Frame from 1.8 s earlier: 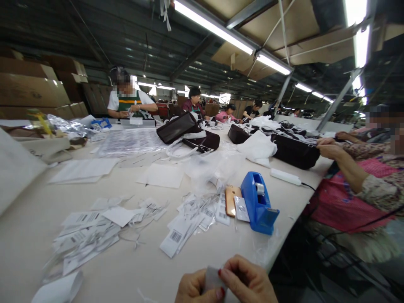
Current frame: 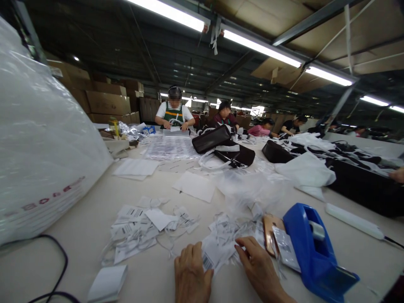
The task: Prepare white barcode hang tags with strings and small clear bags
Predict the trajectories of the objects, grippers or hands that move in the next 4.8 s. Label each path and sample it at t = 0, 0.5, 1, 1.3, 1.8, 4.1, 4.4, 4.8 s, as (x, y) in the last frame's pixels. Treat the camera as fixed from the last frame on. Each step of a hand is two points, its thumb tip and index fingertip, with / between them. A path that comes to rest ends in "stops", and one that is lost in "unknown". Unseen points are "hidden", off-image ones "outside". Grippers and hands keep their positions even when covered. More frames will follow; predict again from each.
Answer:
white barcode hang tag: (209, 257) (213, 256) (211, 256) (211, 257) (214, 259) (222, 254) (206, 239) (214, 243)
left hand: (202, 270)/(202, 246) (202, 270)/(208, 248) (202, 270)/(208, 250) (202, 271)/(208, 250) (211, 259)/(213, 256) (230, 261)/(229, 264) (211, 245)/(212, 244) (218, 247)/(220, 251)
right hand: (238, 246)/(233, 244) (224, 249)/(221, 250) (222, 251)/(220, 249) (222, 252)/(222, 249) (224, 254)/(228, 255) (265, 280)/(257, 279) (259, 260)/(253, 265) (258, 253)/(252, 264)

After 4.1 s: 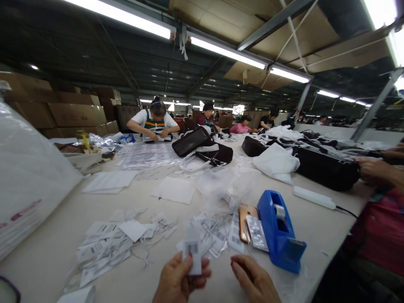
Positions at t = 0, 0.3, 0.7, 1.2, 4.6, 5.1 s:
white barcode hang tag: (192, 251) (179, 240) (186, 243) (197, 249) hidden hidden
small clear plastic bag: hidden hidden hidden (224, 265) outside outside
left hand: (199, 256)/(199, 258) (184, 244)/(185, 244) (190, 245)/(193, 248) (199, 253)/(204, 255) (211, 290)/(201, 292) (210, 270)/(213, 280)
right hand: (232, 265)/(228, 267) (232, 250)/(227, 255) (230, 242)/(226, 254) (237, 272)/(234, 283) unknown

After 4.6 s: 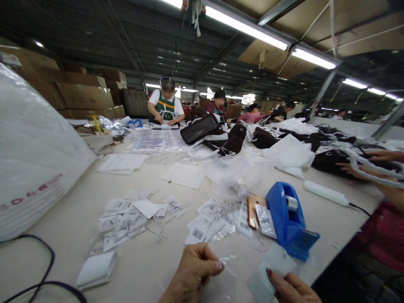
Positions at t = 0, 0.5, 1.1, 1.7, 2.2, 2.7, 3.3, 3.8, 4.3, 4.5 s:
white barcode hang tag: hidden hidden hidden (264, 251) (251, 248) (251, 254) (249, 255) (249, 254) (252, 255) (253, 255)
small clear plastic bag: (220, 279) (218, 283) (214, 283) (228, 287) (225, 288) (226, 288) (226, 290) stops
left hand: (224, 266)/(214, 266) (224, 249)/(225, 257) (227, 269)/(213, 263) (235, 280)/(228, 272) (234, 277)/(229, 273) (233, 271)/(228, 273) (233, 276)/(230, 276) (233, 270)/(233, 278) stops

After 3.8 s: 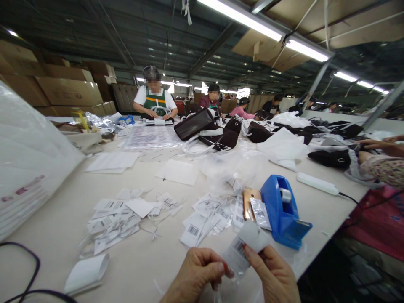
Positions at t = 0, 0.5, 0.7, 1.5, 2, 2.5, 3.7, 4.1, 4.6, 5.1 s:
white barcode hang tag: (244, 248) (247, 249) (248, 249) (246, 252) (243, 257) (235, 258) (227, 275) (225, 281) (223, 283) (220, 283)
small clear plastic bag: (221, 284) (223, 285) (224, 285) (224, 286) (229, 289) (229, 284) (226, 284) (223, 287) (221, 288) (219, 287)
left hand: (228, 265)/(228, 272) (228, 265)/(229, 273) (229, 264)/(230, 273) (230, 269)/(229, 275) (232, 280)/(231, 277) (228, 267)/(232, 286) (231, 284)/(235, 269) (234, 283)/(236, 270) (229, 280)/(228, 268) (229, 275)/(225, 259)
right hand: (246, 245)/(242, 235) (247, 243)/(245, 238) (248, 244)/(244, 242) (245, 250)/(242, 241) (244, 255)/(238, 242) (234, 259)/(227, 251) (230, 254)/(233, 261) (227, 258)/(229, 257) (227, 260)/(229, 265) (232, 260)/(233, 268)

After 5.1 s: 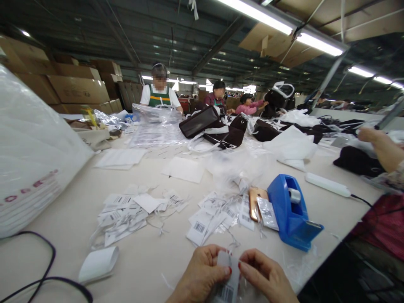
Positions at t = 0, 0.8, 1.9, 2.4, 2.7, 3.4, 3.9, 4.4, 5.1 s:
white barcode hang tag: (227, 280) (224, 280) (228, 278) (237, 269) (227, 276) (221, 270) (220, 269) (222, 267) (219, 270)
small clear plastic bag: (227, 284) (223, 284) (227, 283) (236, 274) (226, 279) (221, 272) (220, 271) (221, 269) (219, 272)
left hand: (237, 274)/(232, 257) (233, 259)/(231, 254) (229, 253)/(222, 251) (237, 275)/(240, 278) (231, 257)/(233, 263) (227, 251)/(226, 262) (225, 248)/(226, 257) (227, 254)/(230, 248) (231, 262)/(231, 258)
right hand: (240, 259)/(240, 266) (235, 260)/(238, 273) (238, 255)/(239, 267) (247, 244)/(248, 253) (238, 253)/(239, 263) (232, 250)/(234, 256) (232, 254)/(234, 258) (231, 252)/(234, 256) (228, 253)/(232, 261)

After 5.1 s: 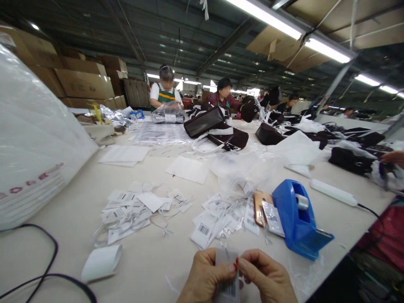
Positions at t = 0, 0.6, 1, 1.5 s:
white barcode hang tag: (227, 276) (228, 281) (235, 281) (233, 280)
small clear plastic bag: (227, 278) (228, 282) (236, 282) (234, 281)
left hand: (241, 268)/(239, 264) (242, 275)/(244, 274) (240, 274)/(250, 276) (240, 269)/(250, 269)
right hand: (237, 259)/(241, 268) (242, 265)/(243, 269) (246, 270)/(248, 272) (244, 267)/(247, 270)

